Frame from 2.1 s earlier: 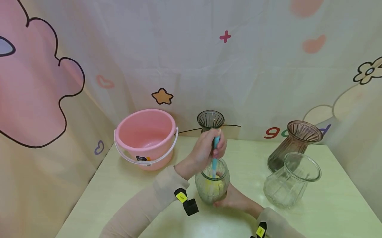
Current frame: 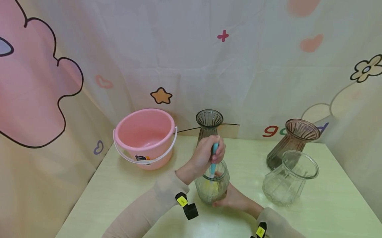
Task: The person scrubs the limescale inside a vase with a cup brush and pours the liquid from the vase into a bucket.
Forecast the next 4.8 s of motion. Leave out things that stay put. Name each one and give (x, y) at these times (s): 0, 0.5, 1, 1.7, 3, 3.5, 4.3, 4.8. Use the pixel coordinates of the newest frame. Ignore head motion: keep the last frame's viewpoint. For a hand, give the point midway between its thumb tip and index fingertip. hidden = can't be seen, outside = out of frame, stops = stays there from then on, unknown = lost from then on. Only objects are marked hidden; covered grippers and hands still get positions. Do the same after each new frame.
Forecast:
yellow sponge cup brush with blue handle: (212, 174) (216, 157) (214, 172) (212, 174) (215, 175) (212, 174) (216, 167) (215, 170)
left hand: (218, 144) (219, 122) (220, 140) (217, 145) (223, 147) (219, 147) (221, 133) (220, 138)

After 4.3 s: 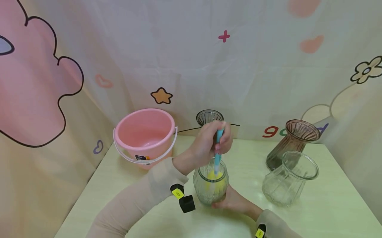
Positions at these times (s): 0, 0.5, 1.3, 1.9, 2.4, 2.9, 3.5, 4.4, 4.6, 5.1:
yellow sponge cup brush with blue handle: (217, 167) (216, 170) (211, 175) (215, 168) (215, 166) (212, 174) (210, 174) (213, 159) (214, 165) (212, 174)
left hand: (221, 134) (221, 139) (217, 145) (220, 135) (217, 131) (216, 143) (215, 143) (214, 122) (217, 130) (218, 144)

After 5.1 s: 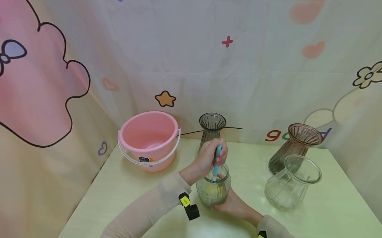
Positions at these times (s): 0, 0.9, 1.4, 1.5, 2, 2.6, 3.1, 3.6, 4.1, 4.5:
yellow sponge cup brush with blue handle: (215, 176) (214, 176) (218, 165) (218, 167) (215, 178) (214, 177) (216, 172) (218, 173) (214, 178) (213, 178)
left hand: (221, 147) (217, 144) (219, 129) (219, 132) (220, 146) (218, 146) (219, 138) (222, 139) (219, 148) (217, 148)

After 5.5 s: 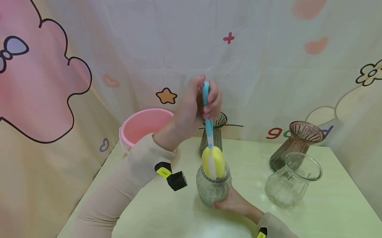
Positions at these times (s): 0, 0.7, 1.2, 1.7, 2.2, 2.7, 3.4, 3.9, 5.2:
yellow sponge cup brush with blue handle: (210, 140) (184, 133) (178, 166) (178, 179) (180, 179) (179, 181) (176, 183) stops
rounded ribbed pale blue glass vase: (214, 184) (214, 183) (213, 183) (213, 183) (213, 183) (213, 183) (212, 182) (213, 174) (182, 119)
left hand: (207, 92) (192, 90) (200, 127) (199, 139) (192, 149) (192, 150) (200, 151) (177, 149) (129, 131)
right hand: (213, 185) (214, 184) (213, 184) (214, 184) (214, 185) (214, 184) (212, 183) (215, 176) (196, 126)

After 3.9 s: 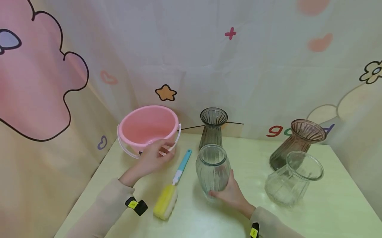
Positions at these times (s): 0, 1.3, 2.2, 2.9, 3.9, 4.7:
rounded ribbed pale blue glass vase: (213, 172) (181, 117) (180, 104) (178, 105) (186, 127) (219, 154)
left hand: (177, 147) (128, 128) (127, 128) (126, 127) (187, 137) (212, 156)
right hand: (215, 174) (196, 124) (187, 102) (186, 105) (197, 136) (219, 159)

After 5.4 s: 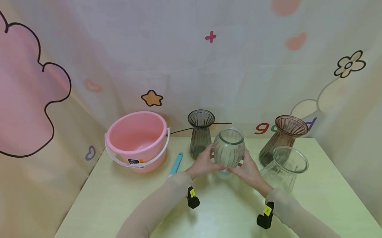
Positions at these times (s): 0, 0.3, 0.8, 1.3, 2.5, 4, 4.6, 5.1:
rounded ribbed pale blue glass vase: (228, 151) (231, 149) (232, 141) stops
clear wide-mouthed glass vase: (282, 173) (282, 173) (282, 173) (282, 173) (282, 173) (260, 175) (215, 178) (207, 178)
left hand: (221, 152) (224, 149) (225, 144) (223, 148) (257, 170) (249, 171) (210, 174) (203, 176)
right hand: (231, 154) (232, 151) (235, 145) (238, 147) (288, 178) (261, 172) (220, 173) (212, 174)

